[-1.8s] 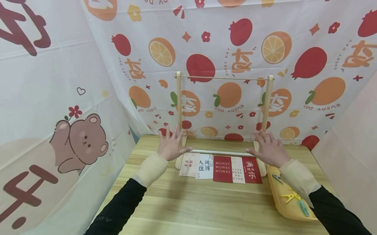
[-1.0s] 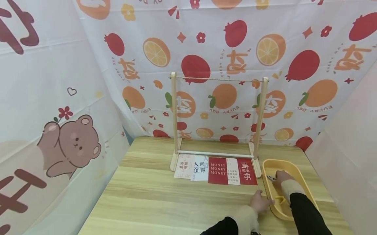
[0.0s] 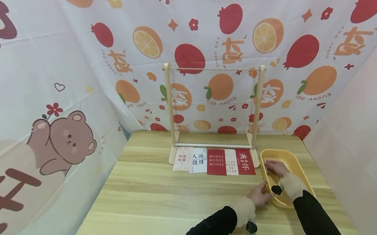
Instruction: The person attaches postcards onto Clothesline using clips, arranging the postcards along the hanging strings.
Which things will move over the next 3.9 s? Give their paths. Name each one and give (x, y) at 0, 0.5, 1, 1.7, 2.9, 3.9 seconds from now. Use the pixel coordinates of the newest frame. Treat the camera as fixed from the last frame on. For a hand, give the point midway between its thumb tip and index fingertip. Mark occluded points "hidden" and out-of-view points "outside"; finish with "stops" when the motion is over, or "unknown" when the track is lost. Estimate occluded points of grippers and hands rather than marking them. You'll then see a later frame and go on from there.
cream postcard with large red characters: (183, 159) (183, 159) (183, 159) (183, 159) (184, 149) (182, 90)
gray clothespin: (266, 166) (268, 169) (272, 173) (273, 167) (258, 149) (182, 58)
left hand: (262, 190) (262, 190) (210, 168) (167, 169) (160, 141) (156, 78)
right hand: (254, 164) (255, 163) (260, 168) (262, 161) (249, 141) (176, 48)

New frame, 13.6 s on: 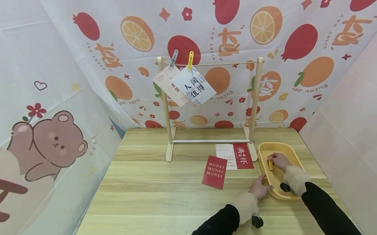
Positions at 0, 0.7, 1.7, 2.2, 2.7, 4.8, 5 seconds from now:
red MONEY postcard: (214, 172) (214, 172) (216, 169) (214, 108) (213, 90) (211, 87) (211, 87)
yellow clothespin: (270, 164) (272, 163) (275, 158) (269, 99) (222, 56) (207, 62) (207, 62)
left hand: (261, 182) (255, 178) (208, 156) (193, 100) (190, 80) (255, 171) (258, 176)
right hand: (259, 159) (261, 157) (264, 151) (257, 91) (210, 45) (279, 169) (279, 173)

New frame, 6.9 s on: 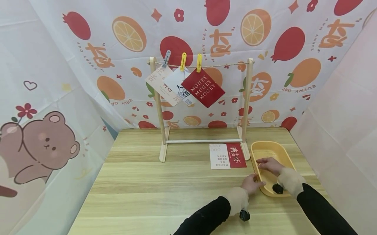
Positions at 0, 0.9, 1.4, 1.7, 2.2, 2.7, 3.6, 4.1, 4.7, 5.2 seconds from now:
cream postcard with small text: (220, 157) (220, 157) (220, 157) (220, 157) (220, 157) (220, 172) (212, 175) (209, 183) (211, 177) (221, 116)
yellow clothespin: (260, 167) (259, 169) (261, 172) (266, 166) (267, 166) (265, 166) (265, 167) (264, 167) (265, 164) (265, 115)
left hand: (253, 181) (253, 181) (253, 181) (248, 177) (213, 167) (217, 173) (211, 177) (206, 181) (209, 172) (206, 107)
right hand: (248, 165) (248, 169) (251, 167) (256, 160) (258, 159) (256, 159) (256, 160) (255, 161) (256, 157) (258, 109)

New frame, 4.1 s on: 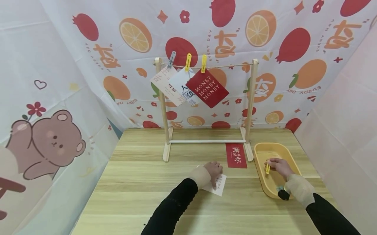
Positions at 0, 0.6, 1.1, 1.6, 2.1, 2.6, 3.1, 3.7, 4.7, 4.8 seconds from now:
cream postcard with small text: (212, 183) (214, 177) (225, 116) (227, 88) stops
yellow clothespin: (268, 168) (269, 165) (269, 116) (245, 62) (225, 58) (223, 63) stops
teal clothespin: (280, 189) (280, 189) (280, 189) (280, 189) (280, 189) (280, 189) (280, 189) (280, 189) (277, 180) (276, 177)
left hand: (209, 181) (212, 172) (210, 107) (205, 84) (203, 84) (203, 84) (213, 109) (252, 169) (255, 178) (256, 178)
right hand: (259, 162) (260, 158) (262, 110) (238, 55) (217, 49) (214, 55) (233, 73) (269, 181) (266, 184) (265, 181)

